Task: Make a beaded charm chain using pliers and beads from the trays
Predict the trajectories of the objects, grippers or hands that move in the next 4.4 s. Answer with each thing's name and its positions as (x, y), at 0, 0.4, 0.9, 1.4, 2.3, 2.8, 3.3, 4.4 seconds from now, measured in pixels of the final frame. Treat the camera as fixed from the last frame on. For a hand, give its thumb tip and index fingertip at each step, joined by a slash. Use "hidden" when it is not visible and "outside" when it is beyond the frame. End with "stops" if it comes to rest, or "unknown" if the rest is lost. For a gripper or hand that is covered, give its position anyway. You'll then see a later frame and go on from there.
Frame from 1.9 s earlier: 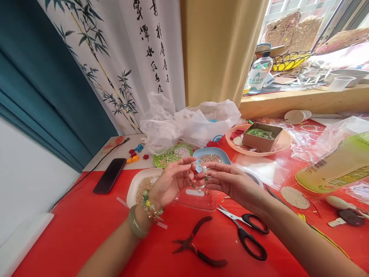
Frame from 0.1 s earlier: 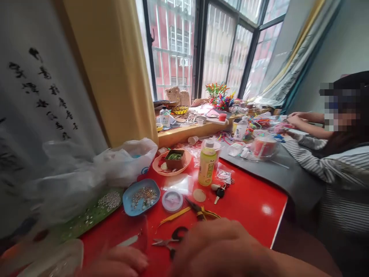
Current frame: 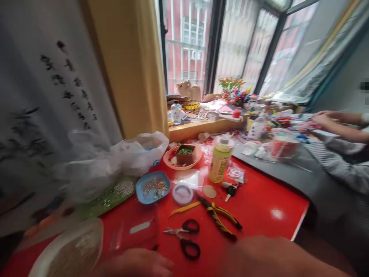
yellow and black pliers: (212, 210) (212, 210) (212, 210) (212, 210) (215, 212) (216, 213) (211, 225) (202, 221)
round white thread spool: (183, 193) (183, 193) (183, 193) (183, 193) (183, 193) (183, 193) (183, 193) (181, 185)

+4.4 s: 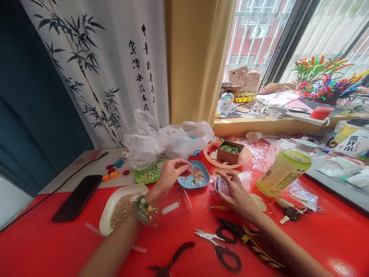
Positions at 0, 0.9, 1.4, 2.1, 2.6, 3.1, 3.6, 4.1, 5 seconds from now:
round white thread spool: (223, 185) (216, 198) (226, 200) (227, 204) (229, 205) (227, 204) (225, 202) stops
thin clear beading thread: (199, 171) (182, 165) (170, 162) (212, 187) (220, 197) hidden hidden hidden (227, 199)
left hand: (191, 166)/(191, 166) (147, 143)/(148, 141) (117, 137)/(118, 132) (159, 151)/(162, 146) (222, 205)/(225, 207) (221, 213)/(226, 212) (222, 211)/(224, 217) unknown
right hand: (216, 190)/(216, 173) (223, 190)/(221, 191) (225, 189)/(221, 190) (216, 190)/(214, 192) (220, 188)/(219, 190) (233, 200)/(229, 196) (235, 209)/(230, 206) (237, 211)/(234, 212) (229, 211)/(231, 214)

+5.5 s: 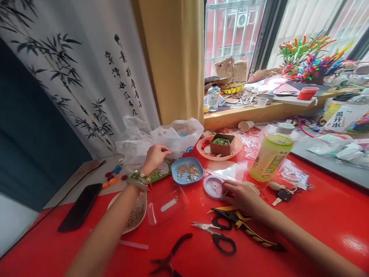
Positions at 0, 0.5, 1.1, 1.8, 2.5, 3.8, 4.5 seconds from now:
thin clear beading thread: (195, 168) (182, 162) (175, 179) (174, 168) (162, 191) hidden (167, 179)
left hand: (171, 153)/(171, 153) (153, 164)/(153, 168) (162, 182)/(166, 184) (162, 174)/(164, 176) (159, 194)/(161, 198) (92, 196)/(82, 189) (159, 178)/(165, 178)
right hand: (222, 194)/(225, 197) (210, 176)/(210, 173) (180, 181)/(185, 183) unknown

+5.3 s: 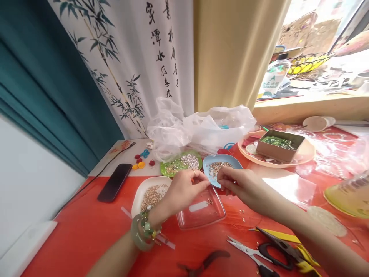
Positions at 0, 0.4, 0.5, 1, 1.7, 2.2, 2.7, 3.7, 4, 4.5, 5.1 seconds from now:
thin clear beading thread: (213, 182) (217, 180) (221, 171) (248, 151) (223, 176) (231, 166) (233, 166) (222, 180) (212, 185) (210, 187) (209, 188)
left hand: (208, 182)/(211, 186) (214, 180)/(216, 184) (213, 173)/(213, 177) (198, 172)/(201, 172) (209, 189)/(212, 192) (216, 169)/(222, 171) (220, 171)/(222, 173) (208, 192)/(209, 191) (207, 188)/(206, 186) (206, 184)/(204, 181) (207, 186)/(204, 186)
right hand: (224, 180)/(224, 188) (225, 179)/(220, 187) (233, 170)/(231, 177) (311, 142)/(290, 136) (241, 166)/(243, 172) (252, 170)/(249, 175) (250, 167)/(251, 173) (241, 171)/(239, 177) (221, 188)/(221, 195) (220, 196)/(218, 202) (218, 194)/(217, 203)

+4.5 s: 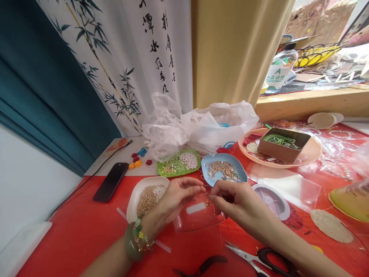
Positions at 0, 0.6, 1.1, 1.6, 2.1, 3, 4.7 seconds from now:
thin clear beading thread: (207, 191) (206, 192) (206, 192) (205, 191) (203, 192) (202, 184) hidden
left hand: (203, 188)/(201, 184) (204, 190)/(201, 190) (204, 189)/(201, 189) (205, 190)/(202, 189) (203, 191)/(204, 191) (197, 181)/(200, 175) unknown
right hand: (218, 200)/(215, 207) (215, 198)/(214, 208) (214, 197)/(213, 208) (211, 195)/(211, 206) (205, 194)/(205, 202) (209, 187)/(210, 196) (195, 134)/(192, 134)

